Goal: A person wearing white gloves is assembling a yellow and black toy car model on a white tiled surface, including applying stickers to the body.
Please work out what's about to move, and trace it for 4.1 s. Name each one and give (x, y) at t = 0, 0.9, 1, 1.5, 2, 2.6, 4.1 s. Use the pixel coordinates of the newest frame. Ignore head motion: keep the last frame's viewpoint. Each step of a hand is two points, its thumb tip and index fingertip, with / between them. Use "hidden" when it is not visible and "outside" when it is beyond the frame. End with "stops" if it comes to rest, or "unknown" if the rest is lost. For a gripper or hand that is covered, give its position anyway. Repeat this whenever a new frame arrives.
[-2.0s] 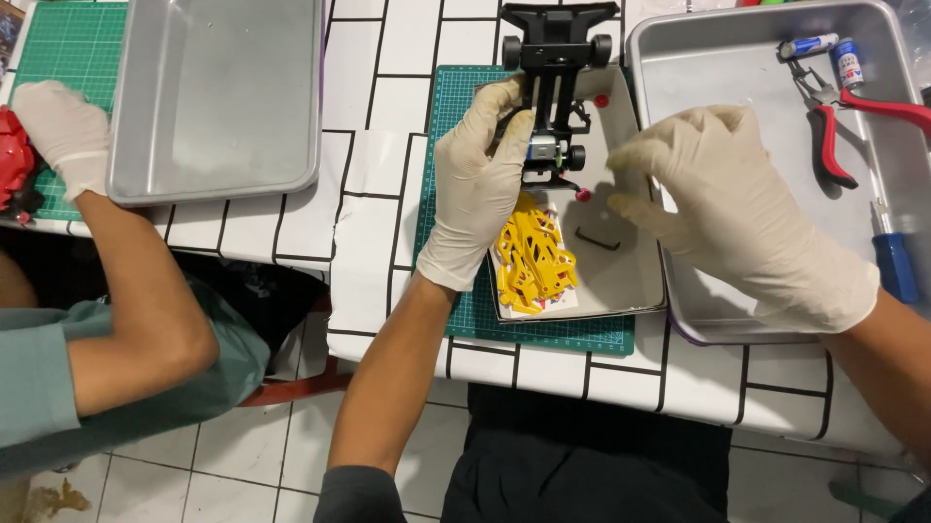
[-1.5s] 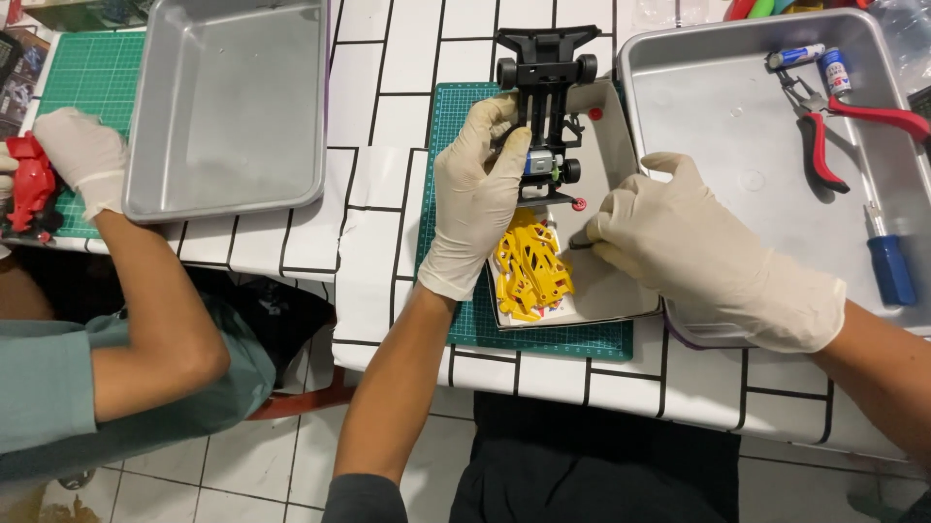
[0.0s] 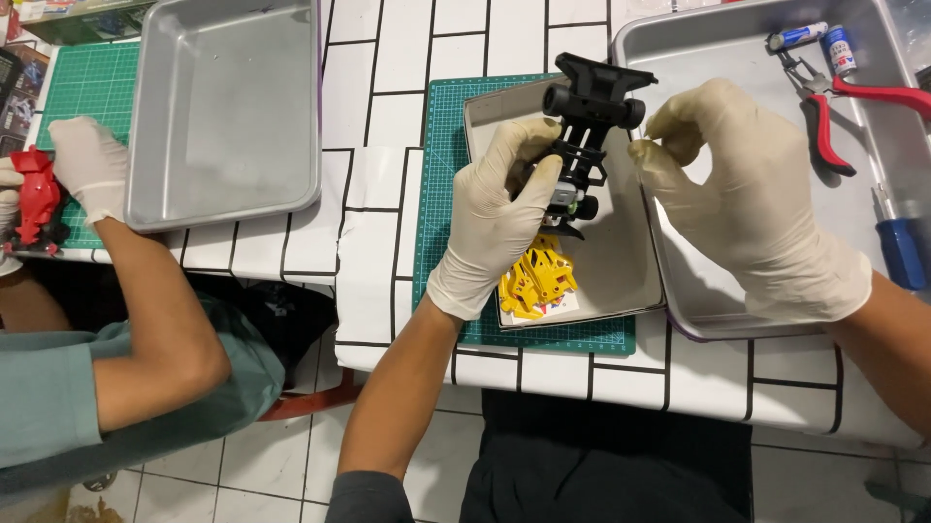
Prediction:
black toy car chassis: (582, 142) (596, 153) (593, 153) (593, 155) (587, 155) (584, 165) (583, 198)
thin black plastic bracket: (640, 141) (596, 163) (593, 163) (591, 164) (585, 160) (586, 168) hidden
left hand: (560, 167)/(562, 127) (566, 177)/(563, 147) (568, 180)/(560, 147) (567, 178)/(559, 146) (557, 173)/(549, 126) (561, 172)/(553, 122) (575, 203)/(581, 125)
right hand: (647, 145)/(662, 124) (630, 183)/(614, 141) (629, 180)/(613, 133) (628, 179)/(612, 139) (626, 177)/(608, 136) (622, 181)/(616, 129) (610, 181)/(617, 148)

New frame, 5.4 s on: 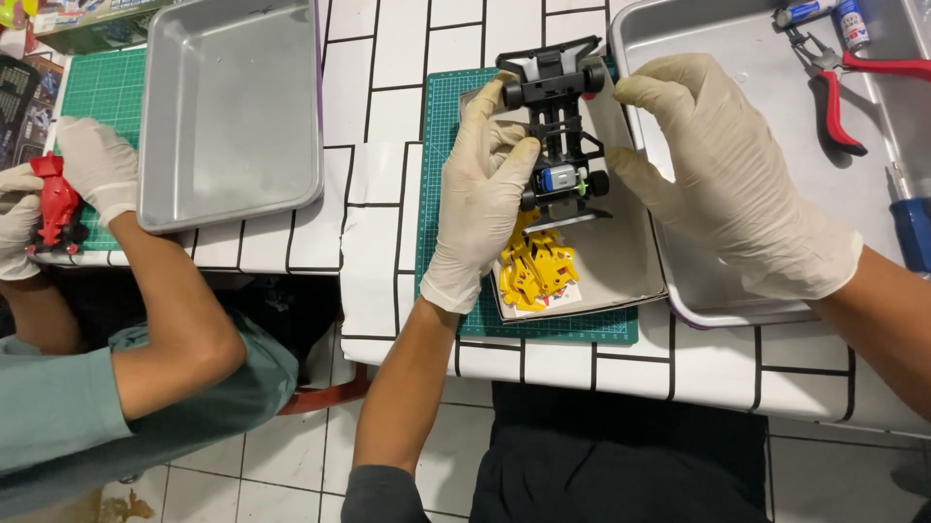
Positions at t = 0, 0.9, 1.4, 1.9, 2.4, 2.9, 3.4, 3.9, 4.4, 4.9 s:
black toy car chassis: (559, 134) (552, 142) (550, 145) (452, 109) (439, 104) (455, 111) (426, 103) (541, 144) (538, 149) (532, 155)
yellow car body shell: (535, 259) (535, 259) (535, 259) (535, 259) (522, 218) (542, 211) (591, 122) (552, 137) (547, 142) (525, 147)
left hand: (532, 150)/(504, 74) (523, 142)/(496, 74) (531, 143)/(502, 78) (445, 115)/(422, 91) (435, 120)/(402, 92) (402, 116)/(423, 103) (330, 128)/(374, 68) (461, 126)/(483, 50) (481, 131)/(500, 55) (497, 130)/(497, 115)
right hand: (621, 154)/(620, 87) (608, 170)/(596, 109) (596, 211)/(579, 167) (592, 219)/(576, 195) (547, 311)/(541, 269) (574, 256)/(565, 198) (662, 176)/(641, 97) (614, 199)/(578, 128) (601, 216)/(573, 138) (618, 219)/(571, 156)

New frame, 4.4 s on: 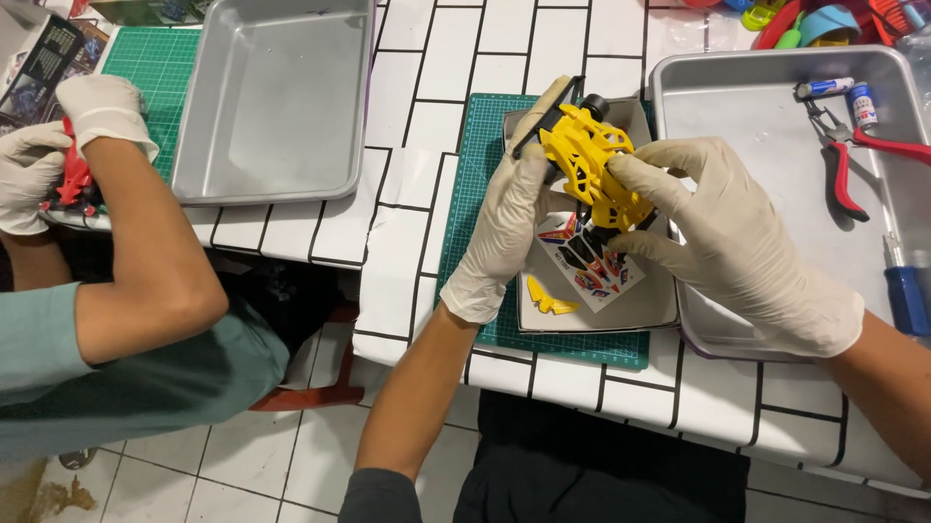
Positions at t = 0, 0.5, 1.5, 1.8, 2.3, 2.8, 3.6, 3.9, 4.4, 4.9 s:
black toy car chassis: (585, 171) (569, 179) (571, 158) (557, 149) (486, 125) (488, 125) (483, 109) (510, 75) (565, 77) (577, 90)
yellow car body shell: (596, 166) (571, 169) (572, 145) (556, 137) (480, 121) (477, 124) (475, 110) (508, 71) (568, 67) (583, 86)
small black locking clip: (602, 138) (602, 138) (602, 138) (602, 138) (602, 138) (602, 138) (630, 132) (638, 140) (651, 125) (648, 132)
left hand: (539, 146)/(559, 83) (542, 151)/(540, 138) (588, 187)/(577, 151) (571, 171)/(555, 138) (506, 134)/(490, 121) (496, 129)/(492, 120) (495, 117)/(481, 100) (520, 82)/(509, 71) (584, 87)/(572, 73) (603, 105)/(580, 76)
right hand: (628, 244)/(616, 167) (644, 249)/(612, 182) (628, 207)/(595, 169) (624, 253)/(610, 157) (611, 323)/(560, 318) (631, 185)/(613, 169) (647, 142)/(641, 135) (652, 150)/(647, 145) (664, 139)/(663, 118) (651, 141)/(660, 105)

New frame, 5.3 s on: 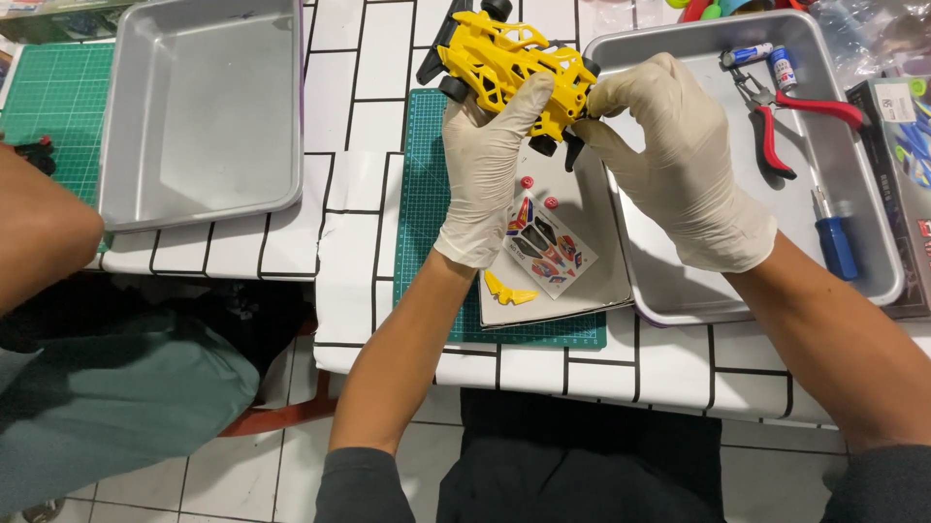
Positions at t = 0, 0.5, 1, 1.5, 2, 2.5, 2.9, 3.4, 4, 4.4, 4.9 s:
right hand: (587, 122)/(596, 102) (588, 127)/(598, 116) (594, 118)/(591, 113) (593, 116)/(596, 112) (583, 114)/(585, 120) (594, 121)/(591, 110) (597, 106)/(597, 104) (601, 109)/(599, 105) (584, 117)/(589, 93) (587, 119)/(594, 99) (585, 116)/(589, 93)

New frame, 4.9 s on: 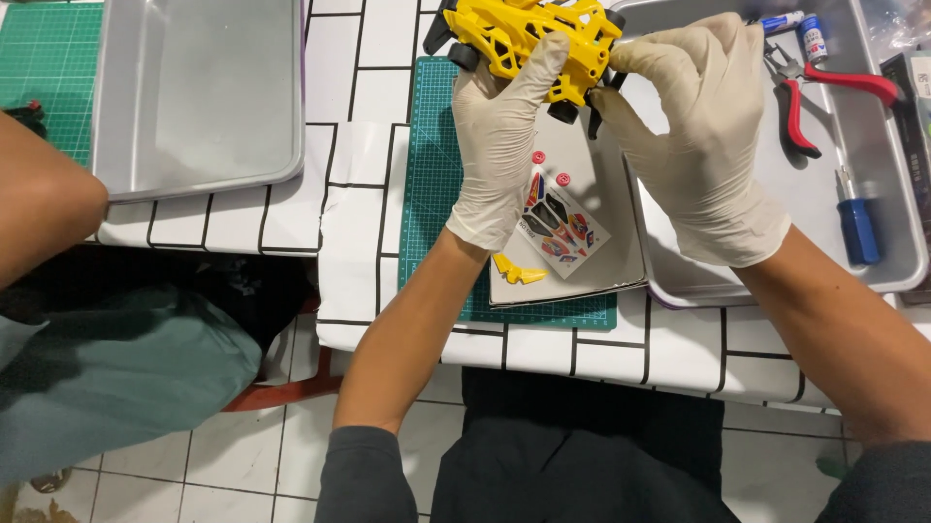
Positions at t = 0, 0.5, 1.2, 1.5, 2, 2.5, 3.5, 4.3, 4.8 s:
black toy car chassis: (531, 49) (532, 51) (534, 51) (531, 50) (529, 43) (548, 34) stops
yellow car body shell: (531, 39) (532, 41) (534, 41) (532, 42) (531, 35) (549, 25) stops
small black locking clip: (604, 78) (608, 79) (606, 80) (607, 78) (625, 54) (635, 48) stops
left hand: (551, 59)/(532, 26) (555, 62)/(538, 29) (554, 62)/(532, 31) (552, 64)/(532, 33) (558, 64)/(531, 27) (570, 67)/(534, 18) (555, 67)/(523, 23) (571, 75)/(536, 22) (564, 65)/(552, 33)
right hand: (605, 84)/(614, 56) (612, 71)/(620, 48) (613, 71)/(618, 46) (602, 80)/(614, 46) (635, 67)/(646, 43) (636, 59)/(648, 42) (629, 69)/(687, 33) (630, 62)/(658, 46) (623, 72)/(649, 49)

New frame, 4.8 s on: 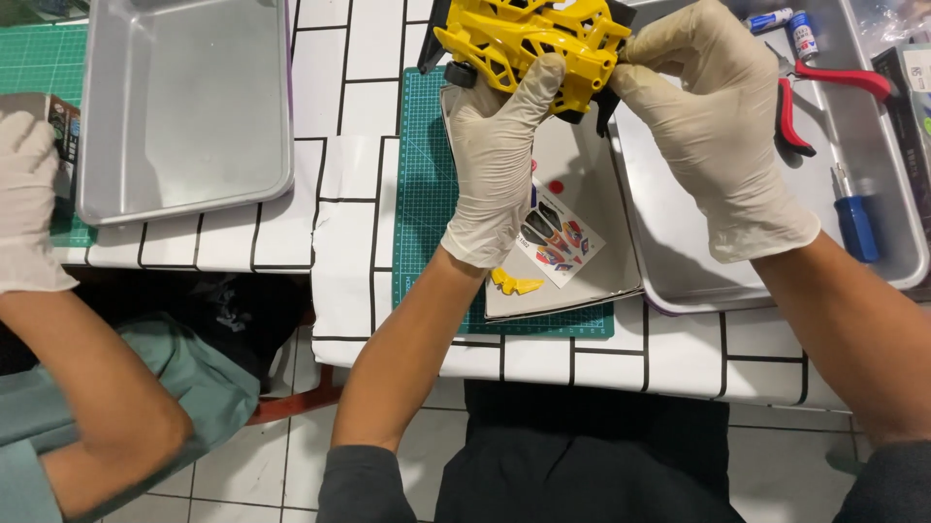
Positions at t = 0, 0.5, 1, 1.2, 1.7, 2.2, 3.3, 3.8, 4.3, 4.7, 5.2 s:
black toy car chassis: (529, 52) (523, 49) (524, 51) (525, 56) (510, 55) (461, 58) (463, 49) (543, 76) (535, 86) (530, 89) (541, 93)
yellow car body shell: (529, 44) (523, 40) (524, 42) (525, 46) (513, 49) (463, 52) (461, 36) (549, 64) (540, 70) (536, 73) (544, 75)
small black locking clip: (620, 62) (606, 80) (605, 83) (601, 84) (575, 90) hidden hidden hidden hidden hidden hidden
small yellow spoiler wing: (515, 283) (515, 283) (515, 283) (515, 283) (515, 283) (503, 283) (583, 130) (626, 94) (597, 104) (583, 101) (582, 105)
left hand: (549, 77)/(536, 44) (539, 73)/(525, 48) (545, 71)/(535, 46) (546, 70)/(538, 44) (522, 64)/(511, 43) (430, 43)/(435, 26) (480, 45)/(472, 19) (564, 73)/(566, 54) (559, 65)/(561, 47) (546, 63)/(550, 61) (550, 68)/(558, 65)
right hand: (611, 81)/(636, 57) (601, 94)/(618, 45) (605, 95)/(617, 53) (603, 97)/(624, 46) (595, 101)/(633, 38) (514, 306)/(504, 284) (609, 168)/(571, 80) (625, 106)/(628, 75) (608, 125)/(604, 102) (607, 127)/(585, 100) (608, 119)/(593, 107)

